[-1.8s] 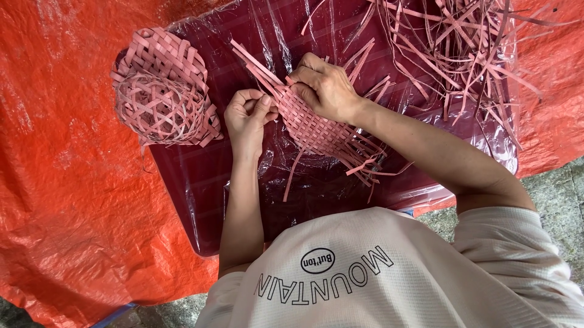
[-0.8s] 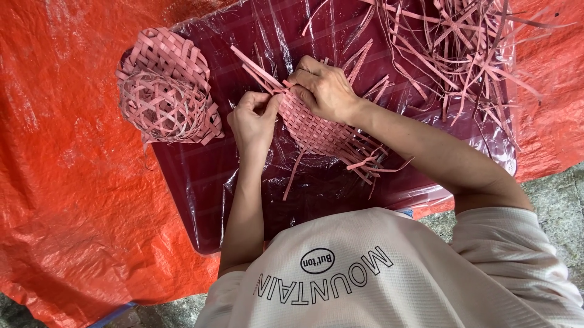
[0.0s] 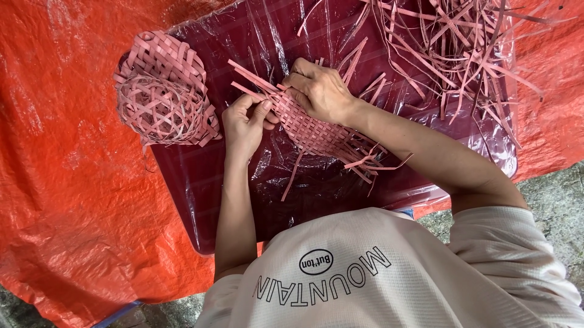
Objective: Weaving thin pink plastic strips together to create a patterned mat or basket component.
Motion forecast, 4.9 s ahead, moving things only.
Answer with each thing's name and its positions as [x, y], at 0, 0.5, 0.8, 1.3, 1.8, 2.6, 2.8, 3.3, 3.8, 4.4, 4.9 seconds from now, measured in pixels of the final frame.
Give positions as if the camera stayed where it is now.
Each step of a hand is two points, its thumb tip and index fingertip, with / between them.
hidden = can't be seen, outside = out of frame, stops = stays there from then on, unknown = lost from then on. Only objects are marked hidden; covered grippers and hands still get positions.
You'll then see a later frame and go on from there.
partly woven pink strip mat: [312, 130] [311, 130] [311, 130] [311, 130] [310, 130] [299, 150] [301, 149] [304, 151] [301, 153] stops
left hand: [270, 102]/[271, 103] [271, 100]/[270, 101] [270, 99]/[264, 101] [265, 96]/[270, 104] [269, 103]/[271, 107] [283, 99]/[282, 106] [283, 103]/[288, 104] [284, 106]/[291, 108] [287, 110]/[281, 98] [281, 115]/[285, 115] [283, 115]/[284, 119]
right hand: [296, 84]/[287, 85] [297, 84]/[286, 83] [296, 84]/[287, 84] [289, 90]/[287, 86] [289, 92]/[278, 87] [300, 111]/[286, 100] [304, 110]/[292, 106] [309, 111]/[295, 102] [310, 111]/[306, 111] [306, 114]/[300, 110] [305, 115]/[300, 95]

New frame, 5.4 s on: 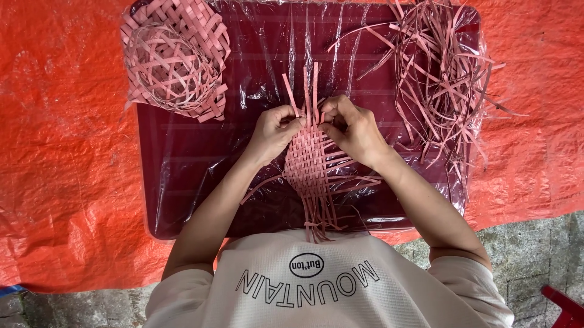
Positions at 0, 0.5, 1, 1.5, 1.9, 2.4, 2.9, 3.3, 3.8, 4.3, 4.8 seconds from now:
left hand: [306, 120]/[305, 123] [307, 120]/[306, 119] [309, 121]/[309, 122] [305, 122]/[311, 121] [304, 121]/[310, 121] [309, 129]/[312, 128] [306, 123]/[308, 124] [309, 128]/[306, 123] [314, 131]/[310, 127] stops
right hand: [322, 127]/[323, 112] [310, 131]/[312, 105] [313, 119]/[318, 119] [323, 124]/[314, 115] [321, 124]/[311, 115] [324, 125]/[321, 102] [318, 125]/[317, 121] [313, 125]/[311, 118] [314, 122]/[315, 123] stops

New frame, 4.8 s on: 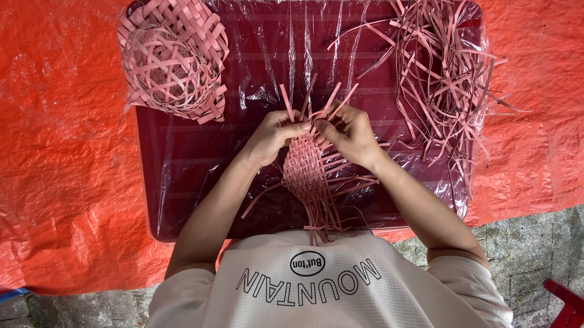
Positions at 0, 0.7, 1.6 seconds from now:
left hand: [314, 127]/[312, 129] [309, 121]/[307, 128] [302, 126]/[299, 128]

